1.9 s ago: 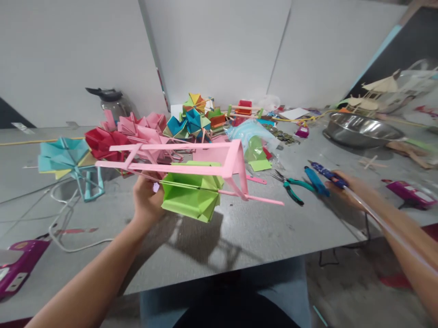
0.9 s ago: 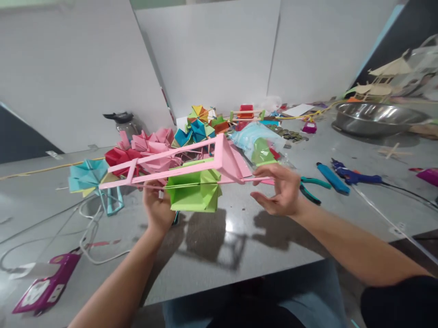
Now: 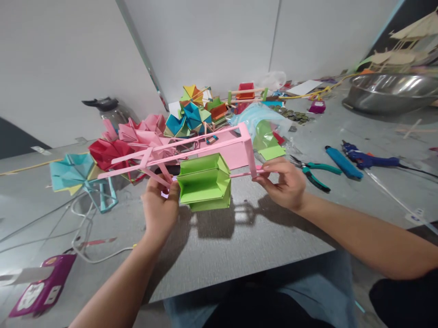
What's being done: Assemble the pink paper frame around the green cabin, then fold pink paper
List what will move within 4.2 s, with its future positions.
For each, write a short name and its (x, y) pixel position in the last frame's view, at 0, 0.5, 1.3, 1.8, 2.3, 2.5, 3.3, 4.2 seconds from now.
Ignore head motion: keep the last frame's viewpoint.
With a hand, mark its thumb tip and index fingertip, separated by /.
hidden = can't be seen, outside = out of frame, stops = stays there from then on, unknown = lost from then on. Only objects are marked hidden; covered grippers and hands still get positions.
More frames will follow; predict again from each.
pink paper frame with green paper wheel: (200, 169) (203, 171) (204, 170) (205, 171) (206, 170) (206, 170) (204, 173) (210, 165)
left hand: (176, 181)/(172, 180) (178, 184)/(176, 181) (179, 183)/(173, 181) (182, 184)/(173, 184) (182, 184)/(175, 183) (181, 183)/(174, 183) (177, 183)/(174, 184) (188, 205)/(186, 193)
right hand: (253, 178)/(261, 174) (253, 181)/(265, 174) (255, 178)/(260, 172) (254, 176)/(267, 162) (254, 175)/(268, 165) (255, 176)/(268, 169) (256, 176)/(265, 172) (260, 170)/(270, 167)

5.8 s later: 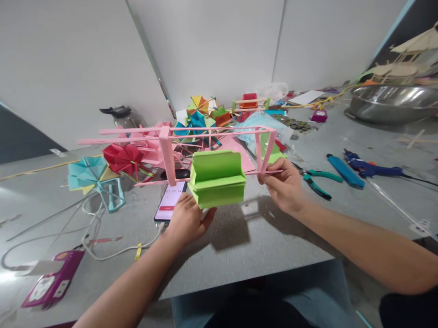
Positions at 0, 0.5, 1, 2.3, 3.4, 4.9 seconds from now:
pink paper frame with green paper wheel: (215, 167) (212, 194) (211, 192) (215, 165) (212, 175) (207, 173)
right hand: (258, 176)/(270, 174) (253, 187)/(263, 181) (253, 186)/(264, 181) (259, 171)/(270, 169) (252, 174)/(255, 173) (252, 181)/(252, 184)

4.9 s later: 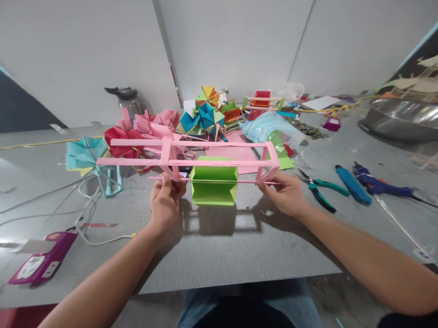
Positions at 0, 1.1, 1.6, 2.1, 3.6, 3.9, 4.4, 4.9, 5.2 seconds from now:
pink paper frame with green paper wheel: (212, 170) (194, 168) (186, 172) (192, 166) (202, 160) (203, 161) (203, 159) (200, 164) (205, 165)
left hand: (170, 172)/(175, 181) (242, 192)/(237, 194) (234, 190)/(229, 203) (237, 192)/(232, 202) (238, 199)/(234, 206) (239, 201)/(238, 207) (239, 199)/(236, 205) (237, 191)/(233, 203) (235, 194)/(232, 204)
right hand: (257, 184)/(257, 188) (240, 196)/(239, 202) (246, 196)/(241, 195) (256, 180)/(264, 199) (237, 210)/(238, 223) (235, 209)/(246, 222) (236, 209)/(246, 223) (234, 212)/(237, 222) (234, 221)/(247, 226)

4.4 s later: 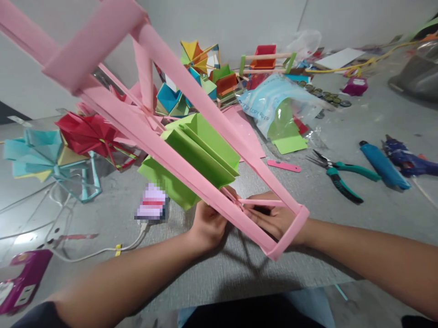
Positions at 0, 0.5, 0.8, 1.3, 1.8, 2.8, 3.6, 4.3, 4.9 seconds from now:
pink paper frame with green paper wheel: (188, 150) (184, 157) (190, 159) (190, 161) (197, 150) (211, 153) (199, 144) (204, 147) (206, 147)
left hand: (240, 204)/(237, 207) (237, 195)/(233, 205) (235, 198)/(232, 206) (236, 201)/(234, 210) (229, 195)/(232, 207) (242, 199)/(237, 215) (229, 189)/(225, 200) (231, 188)/(229, 203) (233, 189)/(229, 204)
right hand: (237, 215)/(250, 228) (234, 220)/(239, 226) (235, 233)/(252, 233) (237, 235)/(250, 238) (234, 229)/(243, 228) (252, 185)/(264, 195) (241, 209)/(242, 211) (241, 208)/(241, 212) (245, 202)/(262, 218)

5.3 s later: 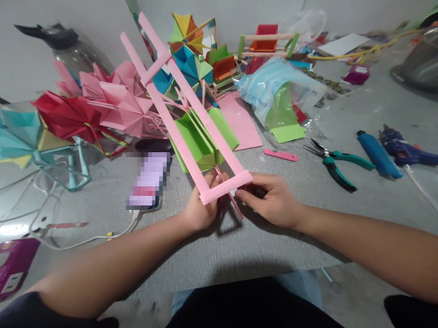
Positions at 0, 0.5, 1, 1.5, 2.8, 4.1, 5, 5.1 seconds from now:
pink paper frame with green paper wheel: (200, 133) (200, 133) (205, 132) (209, 135) (194, 133) (187, 133) (179, 130) (181, 130)
left hand: (232, 176)/(227, 193) (234, 177)/(227, 193) (235, 180)/(227, 197) (236, 178)/(227, 195) (222, 175)/(221, 192) (230, 173)/(221, 197) (225, 171)/(220, 191) (225, 171)/(220, 190)
right hand: (233, 194)/(229, 195) (235, 193)/(229, 198) (235, 193)/(229, 199) (254, 167)/(258, 177) (238, 179)/(238, 175) (230, 205)/(236, 211) (233, 198)/(237, 201) (236, 195)/(242, 200)

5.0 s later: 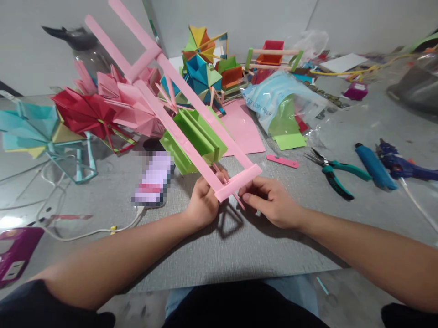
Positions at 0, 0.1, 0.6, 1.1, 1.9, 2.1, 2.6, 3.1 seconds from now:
right hand: (236, 198)/(240, 202) (239, 196)/(245, 201) (243, 191)/(248, 201) (241, 195)/(245, 195) (243, 201)/(249, 199) (240, 207)/(250, 207) (250, 191)/(262, 207) (261, 171)/(258, 190)

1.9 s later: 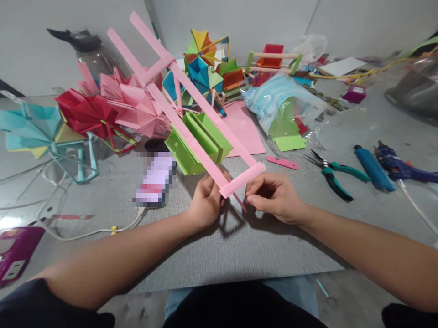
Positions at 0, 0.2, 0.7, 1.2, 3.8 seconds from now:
pink paper frame with green paper wheel: (196, 133) (196, 133) (196, 133) (195, 134) (186, 143)
right hand: (244, 201)/(250, 200) (241, 208)/(251, 207) (251, 191)/(263, 208) (262, 172)/(259, 191) (236, 198)/(231, 198)

